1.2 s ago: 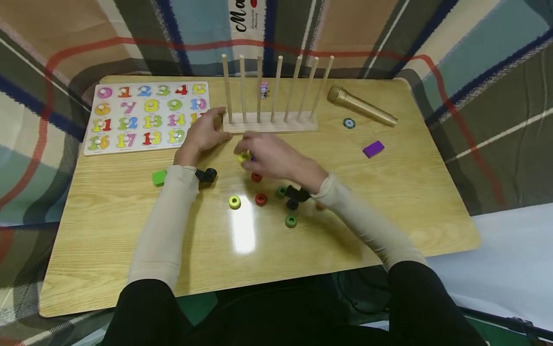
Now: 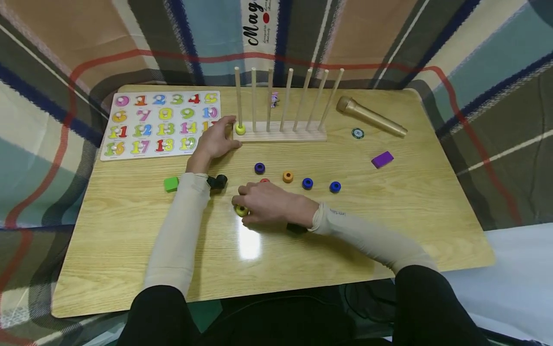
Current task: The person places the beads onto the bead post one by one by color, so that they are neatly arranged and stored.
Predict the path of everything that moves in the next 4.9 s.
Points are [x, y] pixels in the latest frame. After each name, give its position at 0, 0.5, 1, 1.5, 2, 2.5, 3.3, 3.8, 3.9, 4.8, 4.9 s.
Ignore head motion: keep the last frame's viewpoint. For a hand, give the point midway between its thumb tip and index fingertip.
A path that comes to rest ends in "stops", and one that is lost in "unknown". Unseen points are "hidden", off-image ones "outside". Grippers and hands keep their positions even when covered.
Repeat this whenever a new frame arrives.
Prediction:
yellow bead: [242, 210] [240, 111] [237, 71] [240, 124] stops
red bead: [264, 181] [264, 181] [264, 181] [264, 181] [263, 184] [259, 120] [254, 130] stops
red bead: [268, 208] [268, 208] [268, 208] [268, 208] [268, 208] [268, 208] [268, 208] [267, 210] [266, 209] [252, 69] [254, 70]
right hand: [234, 211] [230, 119] [227, 70] [241, 120] [253, 174] [250, 125] [248, 105] [259, 213] [259, 210] [245, 69] [245, 70]

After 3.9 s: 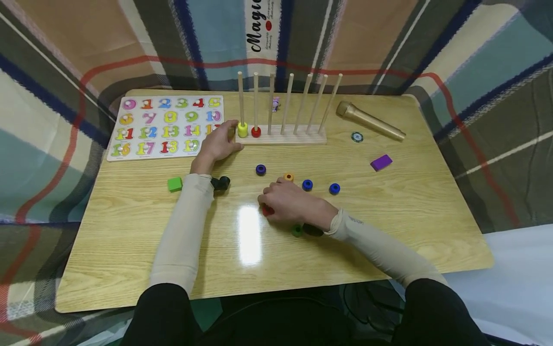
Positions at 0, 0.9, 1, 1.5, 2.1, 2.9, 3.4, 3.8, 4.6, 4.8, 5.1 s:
red bead: [267, 210] [255, 74] [256, 75] [256, 127] stops
green bead: [289, 202] [289, 202] [289, 202] [289, 202] [289, 202] [280, 76] [271, 72] [269, 133] stops
green bead: [297, 232] [297, 232] [297, 232] [297, 232] [297, 232] [297, 232] [297, 232] [297, 232] [289, 220] [285, 172] [288, 80]
right hand: [259, 210] [248, 74] [248, 75] [258, 94] [278, 192] [271, 83] [264, 72] [265, 85] [281, 219] [275, 174] [278, 85]

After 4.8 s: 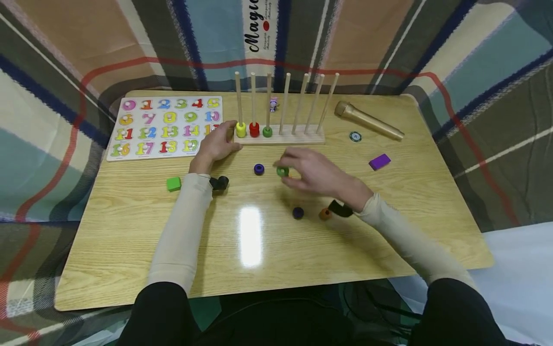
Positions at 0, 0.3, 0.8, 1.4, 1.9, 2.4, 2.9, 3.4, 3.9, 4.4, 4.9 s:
green bead: [283, 171] [285, 79] [269, 72] [267, 127] stops
dark purple bead: [259, 169] [259, 169] [259, 169] [259, 169] [265, 156] [289, 71] [285, 97] [283, 133] stops
dark purple bead: [298, 212] [298, 212] [298, 212] [298, 212] [298, 212] [298, 212] [298, 212] [299, 214] [289, 160] [290, 72] [283, 126]
right hand: [272, 172] [274, 83] [261, 71] [249, 153] [258, 156] [283, 74] [284, 79] [291, 213] [282, 162] [281, 73] [287, 92]

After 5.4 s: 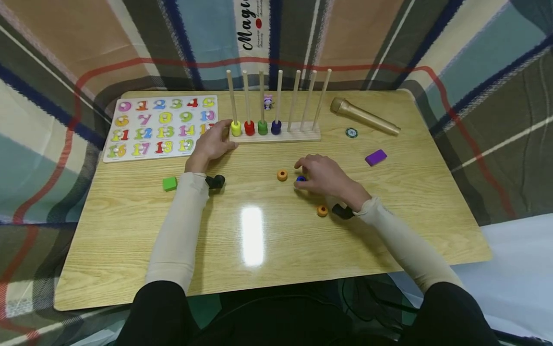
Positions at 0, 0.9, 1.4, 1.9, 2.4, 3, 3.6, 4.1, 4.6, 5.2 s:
orange bead: [282, 175] [303, 70] [297, 76] [290, 130] stops
orange bead: [322, 210] [322, 210] [322, 210] [322, 210] [312, 182] [299, 70] [294, 103] [290, 125] stops
blue bead: [301, 180] [301, 180] [301, 180] [301, 180] [301, 180] [301, 180] [301, 180] [303, 182] [319, 84] [314, 80]
right hand: [288, 175] [294, 70] [290, 72] [302, 146] [302, 182] [290, 69] [292, 80] [295, 180] [310, 89] [309, 72]

